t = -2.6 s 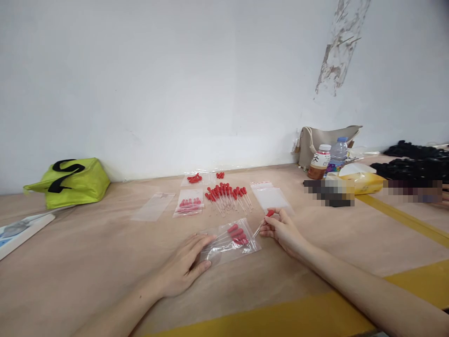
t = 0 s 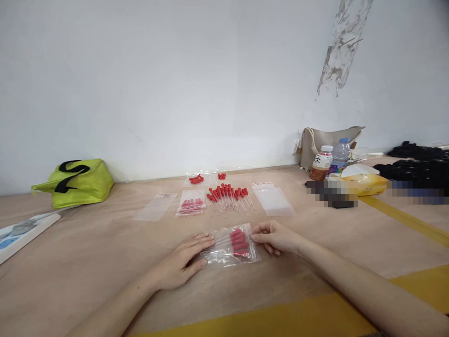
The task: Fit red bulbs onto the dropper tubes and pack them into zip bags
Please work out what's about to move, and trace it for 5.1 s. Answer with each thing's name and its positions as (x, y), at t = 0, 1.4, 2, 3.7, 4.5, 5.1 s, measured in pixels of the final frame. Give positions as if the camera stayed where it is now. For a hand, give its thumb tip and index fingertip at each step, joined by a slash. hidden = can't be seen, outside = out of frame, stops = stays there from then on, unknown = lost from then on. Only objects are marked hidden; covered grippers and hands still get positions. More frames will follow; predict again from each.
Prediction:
clear zip bag: (229, 245) (193, 247) (183, 206) stops
dropper with red bulb: hidden hidden hidden (247, 191) (263, 214) (250, 230)
left hand: (204, 261)/(217, 242) (191, 249)/(192, 238) (179, 195)/(180, 198) (210, 259)/(220, 249) (212, 259)/(223, 244) (212, 259)/(222, 241)
right hand: (251, 237)/(252, 239) (223, 260)/(221, 252) (243, 237)/(241, 236) (240, 184)/(241, 187) (265, 207)/(271, 201) (252, 234)/(254, 230)

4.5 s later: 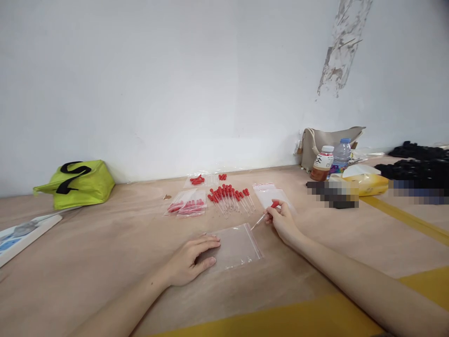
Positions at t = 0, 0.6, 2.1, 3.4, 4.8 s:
dropper with red bulb: (265, 214) (252, 231) (239, 243) stops
dropper with red bulb: hidden hidden hidden (246, 196) (248, 231)
right hand: (267, 208)/(273, 202) (254, 234)/(256, 230) (251, 243)/(246, 242) (244, 194)/(244, 192) (254, 233)/(256, 229)

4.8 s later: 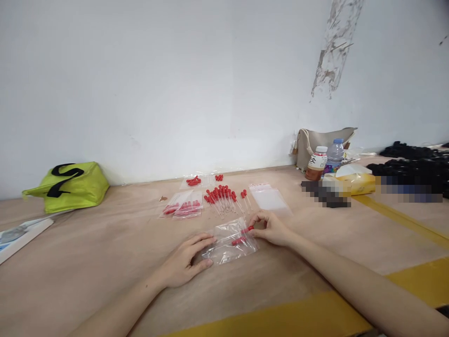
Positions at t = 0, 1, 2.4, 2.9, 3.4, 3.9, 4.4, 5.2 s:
dropper with red bulb: (243, 232) (228, 233) (228, 233) (228, 233) hidden hidden hidden hidden
dropper with red bulb: (247, 198) (247, 198) (252, 220) (246, 231) (235, 238) (233, 244) hidden hidden
dropper with red bulb: (244, 199) (244, 199) (244, 199) (244, 199) (244, 199) (244, 199) (244, 209) (242, 230)
right hand: (250, 233)/(251, 229) (244, 197)/(246, 193) (253, 217)/(259, 213) (256, 234)/(250, 226) (243, 236)/(246, 234) (251, 210)/(252, 211) unknown

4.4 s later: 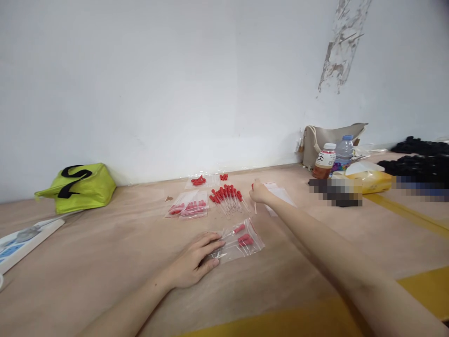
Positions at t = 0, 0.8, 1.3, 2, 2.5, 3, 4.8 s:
clear zip bag: (236, 242) (238, 242) (237, 242) (238, 243) (240, 237) (232, 248) (186, 205)
dropper with red bulb: (250, 209) (250, 230) (242, 234) hidden hidden hidden hidden
left hand: (217, 261)/(228, 244) (217, 261)/(228, 244) (217, 260)/(227, 242) (217, 261)/(228, 243) (215, 253)/(223, 235) (215, 238)/(222, 231) (204, 231)/(208, 231)

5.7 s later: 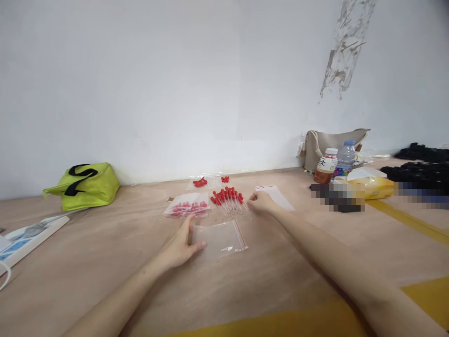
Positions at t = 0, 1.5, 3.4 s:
clear zip bag: (219, 238) (227, 241) (235, 241)
dropper with red bulb: hidden (252, 223) (240, 249)
left hand: (205, 240)/(201, 218) (220, 255)/(225, 235) (214, 256)/(223, 244)
right hand: (246, 203)/(250, 206) (254, 217)/(257, 214) (255, 202)/(255, 193)

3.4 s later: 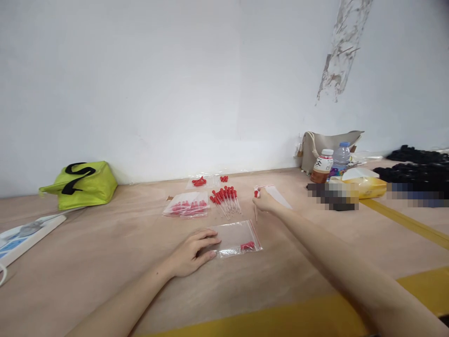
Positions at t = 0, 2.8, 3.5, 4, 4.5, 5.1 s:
dropper with red bulb: (256, 201) (239, 242) hidden hidden hidden hidden
dropper with red bulb: hidden (256, 198) (264, 214) (242, 234) (237, 239) (237, 239)
dropper with red bulb: hidden (262, 202) (262, 202) (262, 202) (264, 207) (266, 212)
right hand: (253, 201)/(254, 193) (256, 203)/(255, 202) (262, 213)/(269, 205) (250, 233)/(248, 236) unknown

